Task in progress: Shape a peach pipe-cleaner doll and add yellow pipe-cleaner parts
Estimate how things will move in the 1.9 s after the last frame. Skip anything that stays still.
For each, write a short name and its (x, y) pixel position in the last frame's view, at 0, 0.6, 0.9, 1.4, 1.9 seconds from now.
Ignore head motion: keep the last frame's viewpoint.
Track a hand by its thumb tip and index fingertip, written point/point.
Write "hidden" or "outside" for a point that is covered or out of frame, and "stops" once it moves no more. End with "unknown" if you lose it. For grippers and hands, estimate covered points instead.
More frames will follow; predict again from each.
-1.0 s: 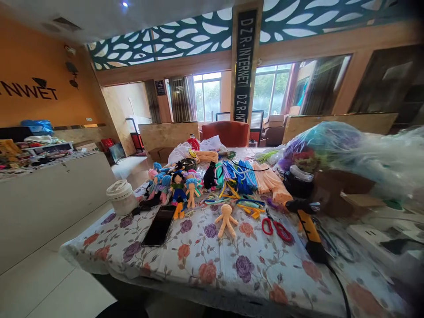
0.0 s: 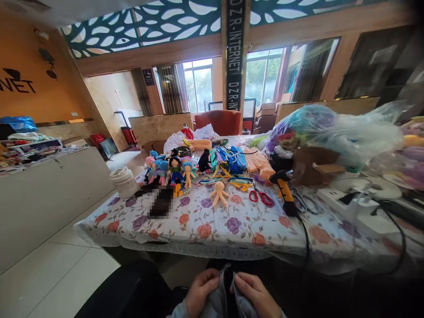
left hand: (223, 280)/(221, 284) (219, 287)/(218, 299) (218, 275)/(214, 298) (224, 279)/(212, 300) (225, 296)/(217, 310)
right hand: (236, 275)/(234, 295) (225, 294)/(239, 306) (221, 300)/(232, 317) (221, 290)/(236, 304) (223, 283)/(229, 302)

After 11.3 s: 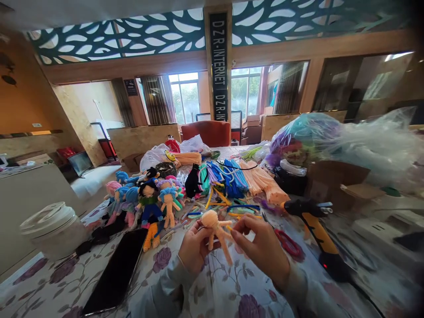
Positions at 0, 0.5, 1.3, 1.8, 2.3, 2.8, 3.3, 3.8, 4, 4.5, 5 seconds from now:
short yellow pipe-cleaner piece: (226, 223) (226, 234) (227, 234) (226, 235) (223, 235) (226, 235) (226, 234) (222, 238) stops
left hand: (216, 227)/(211, 220) (222, 230)/(215, 220) (225, 231)/(217, 220) (228, 232)/(215, 221) (222, 229)/(213, 219) (227, 234)/(216, 219) (222, 230)/(213, 219) (224, 231)/(213, 219) (225, 232)/(214, 219) (223, 231)/(212, 220) (228, 235)/(215, 221)
right hand: (235, 230)/(237, 238) (232, 237)/(236, 245) (232, 235)/(236, 243) (229, 237)/(232, 245) (229, 239)/(231, 246) (232, 241)/(233, 248) (237, 237)/(235, 240) (228, 240)/(231, 242) (227, 239)/(231, 244) (235, 234)/(235, 240) (229, 242)/(231, 248)

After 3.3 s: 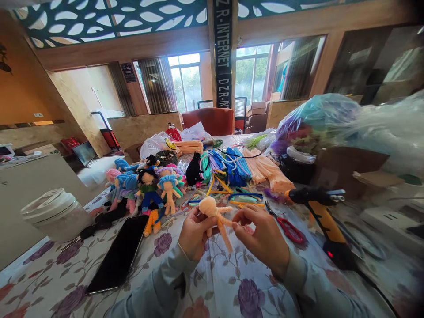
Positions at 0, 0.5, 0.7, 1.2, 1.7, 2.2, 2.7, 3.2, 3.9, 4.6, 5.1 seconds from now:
left hand: (221, 217)/(212, 206) (223, 218)/(212, 206) (224, 219)/(213, 206) (222, 218)/(211, 207) (227, 222)/(214, 208) (228, 223)/(216, 207) (224, 219)/(213, 207) (225, 220)/(215, 207) (225, 219)/(214, 207) (218, 216)/(209, 208) (216, 216)/(209, 208)
right hand: (237, 224)/(235, 228) (227, 227)/(230, 229) (227, 226)/(231, 231) (234, 221)/(234, 228) (228, 229)/(230, 235) (229, 228)/(232, 235) (231, 225)/(232, 233) (227, 226)/(231, 234) (235, 225)/(236, 230) (262, 205)/(260, 207) (254, 200)/(255, 204)

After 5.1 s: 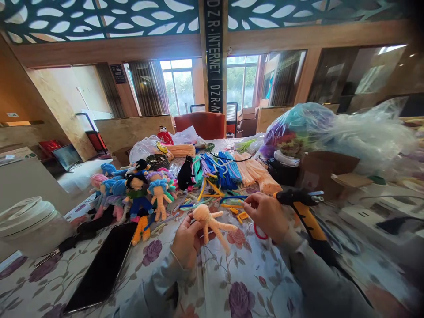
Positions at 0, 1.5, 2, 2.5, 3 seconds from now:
yellow pipe-cleaner piece: (233, 207) (218, 223) (215, 226) (216, 227) (232, 218)
left hand: (207, 221)/(201, 213) (216, 220)/(205, 212) (215, 222)/(206, 213) (216, 223)/(207, 213) (208, 218)/(201, 212)
right hand: (244, 204)/(245, 208) (225, 219)/(222, 227) (219, 227)/(223, 234) (219, 230)/(224, 235) (238, 220)/(240, 226)

